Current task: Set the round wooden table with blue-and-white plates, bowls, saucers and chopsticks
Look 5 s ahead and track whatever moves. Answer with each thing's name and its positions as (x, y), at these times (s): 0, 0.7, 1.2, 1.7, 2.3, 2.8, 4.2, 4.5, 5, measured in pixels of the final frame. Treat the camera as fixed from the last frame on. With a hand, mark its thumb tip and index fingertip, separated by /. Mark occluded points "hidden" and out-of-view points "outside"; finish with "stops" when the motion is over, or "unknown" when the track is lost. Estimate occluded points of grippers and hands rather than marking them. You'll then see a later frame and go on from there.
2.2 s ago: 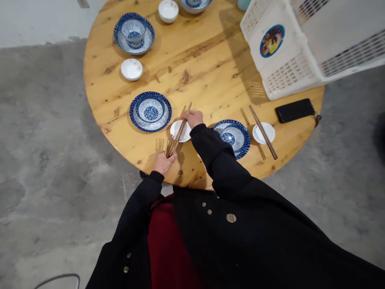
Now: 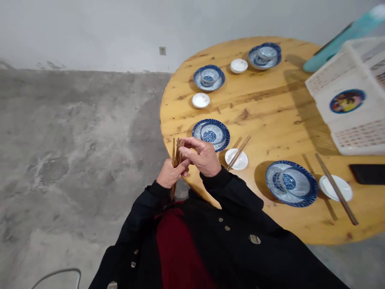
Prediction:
pair of wooden chopsticks: hidden hidden hidden hidden (173, 69) (167, 71) (163, 73) (167, 68) (165, 55)
bunch of wooden chopsticks: (176, 165) (131, 164) (125, 146) (124, 108) (140, 73) (152, 64) (155, 68) (154, 67) (164, 66)
left hand: (192, 160)/(186, 172) (143, 156)/(144, 171) (135, 140)/(138, 156) (133, 104)/(136, 119) (143, 57)/(156, 70) (158, 49)/(167, 64) (161, 59)/(168, 75) (160, 60)/(167, 75) (160, 63)/(167, 79)
right hand: (180, 150)/(177, 146) (133, 151)/(133, 148) (125, 133)/(129, 136) (127, 92)/(131, 100) (181, 57)/(182, 61) (172, 65)/(172, 69) (173, 66)/(173, 71) (177, 57)/(179, 64) (167, 48)/(168, 55)

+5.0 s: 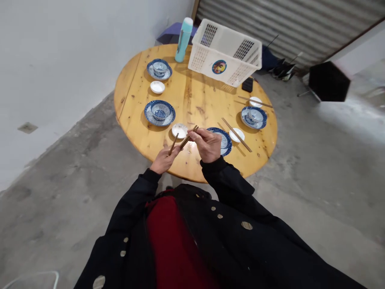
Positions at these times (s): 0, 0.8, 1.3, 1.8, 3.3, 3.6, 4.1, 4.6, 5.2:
pair of wooden chopsticks: (188, 138) (169, 159) (173, 165) (170, 164) (178, 139) (178, 136) (179, 138) (179, 139) (179, 141)
bunch of wooden chopsticks: (173, 145) (165, 156) (169, 159) (166, 161) (167, 142) (168, 143) (170, 145) stops
left hand: (181, 148)/(185, 150) (178, 151)/(183, 159) (183, 157)/(186, 164) (181, 157)/(182, 166) (176, 144)/(177, 142) (176, 143)/(176, 141) (177, 143)/(179, 140) (177, 144)/(180, 143) (177, 146)/(179, 143)
right hand: (189, 133)/(186, 136) (171, 139)/(171, 142) (175, 147)/(172, 145) (171, 144)/(173, 145) (180, 133)/(180, 138) (180, 133)/(179, 138) (181, 131)/(180, 136) (182, 132)/(181, 138) (183, 133)/(181, 140)

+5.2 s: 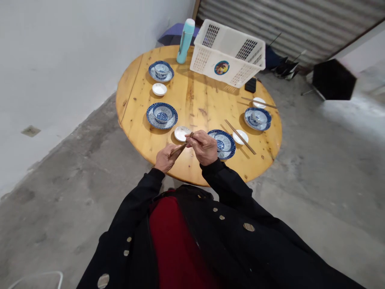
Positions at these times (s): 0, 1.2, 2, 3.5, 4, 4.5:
pair of wooden chopsticks: (183, 145) (186, 145) (184, 130) (183, 131) (180, 129) (180, 129)
bunch of wooden chopsticks: (175, 151) (167, 158) (169, 140) (169, 143) (156, 145) (130, 135)
left hand: (181, 151)/(183, 147) (174, 161)/(173, 169) (175, 142)/(175, 148) (173, 142)/(173, 150) (165, 132)/(168, 143) (144, 128)/(142, 143)
right hand: (188, 138)/(185, 145) (196, 128)/(198, 129) (190, 120)/(192, 120) (189, 117)/(190, 121) (190, 117)/(188, 119) (132, 117)/(135, 125)

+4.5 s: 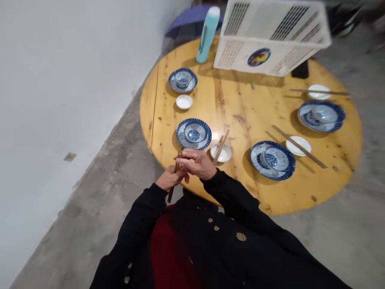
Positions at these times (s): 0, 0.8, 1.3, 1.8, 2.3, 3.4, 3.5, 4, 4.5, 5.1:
bunch of wooden chopsticks: (174, 177) (152, 122) (153, 100) (168, 102) (163, 93) (173, 95) (174, 95) (180, 92) stops
left hand: (189, 166)/(186, 179) (118, 151)/(126, 148) (136, 117)/(142, 120) (160, 116)/(167, 116) (160, 108)/(167, 111) (162, 104)/(160, 113) (164, 103)/(161, 111) (168, 98)/(166, 103) (170, 99)/(167, 105) (171, 98)/(169, 103)
right hand: (176, 158)/(179, 165) (159, 110)/(162, 116) (157, 98)/(158, 104) (170, 89)/(167, 96) (159, 78)/(157, 80) (183, 89)/(182, 95) (185, 89)/(184, 94) (192, 90)/(191, 94) stops

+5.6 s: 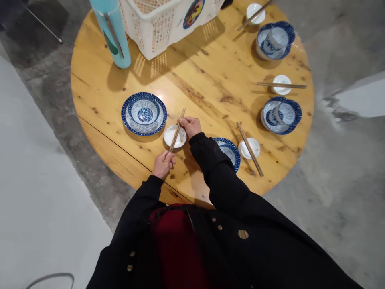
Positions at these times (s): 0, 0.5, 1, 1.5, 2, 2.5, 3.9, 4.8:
bunch of wooden chopsticks: (176, 136) (176, 136) (174, 140) (174, 139) (174, 139) (175, 136) (184, 144) (192, 153)
left hand: (173, 152)/(174, 157) (173, 150)/(173, 156) (157, 159)/(160, 161) (170, 162)/(165, 158) (167, 162)/(166, 157) (168, 160)/(166, 156) (172, 168)/(169, 161) (208, 209)/(208, 209)
right hand: (178, 119)/(181, 125) (178, 116)/(179, 125) (188, 115)/(186, 122) (197, 162)/(196, 157) (198, 170)/(196, 164) (197, 172)/(195, 167) (214, 213)/(208, 207) unknown

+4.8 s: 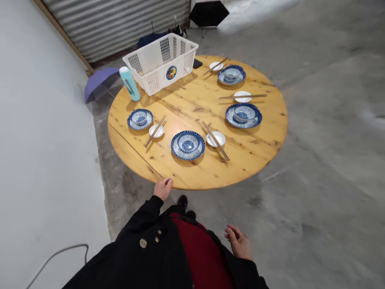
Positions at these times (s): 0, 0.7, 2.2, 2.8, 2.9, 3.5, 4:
pair of wooden chopsticks: (216, 141) (216, 141) (234, 134) (321, 130) (328, 129) (322, 113) (294, 99)
bunch of wooden chopsticks: (156, 132) (157, 127) (231, 134) (334, 127) (342, 126) (331, 107) (302, 92)
left hand: (171, 180)/(174, 183) (152, 142)/(146, 138) (240, 142)/(240, 147) (341, 144)/(333, 156) (347, 145)/(338, 156) (353, 108)/(343, 118) (325, 87)/(318, 97)

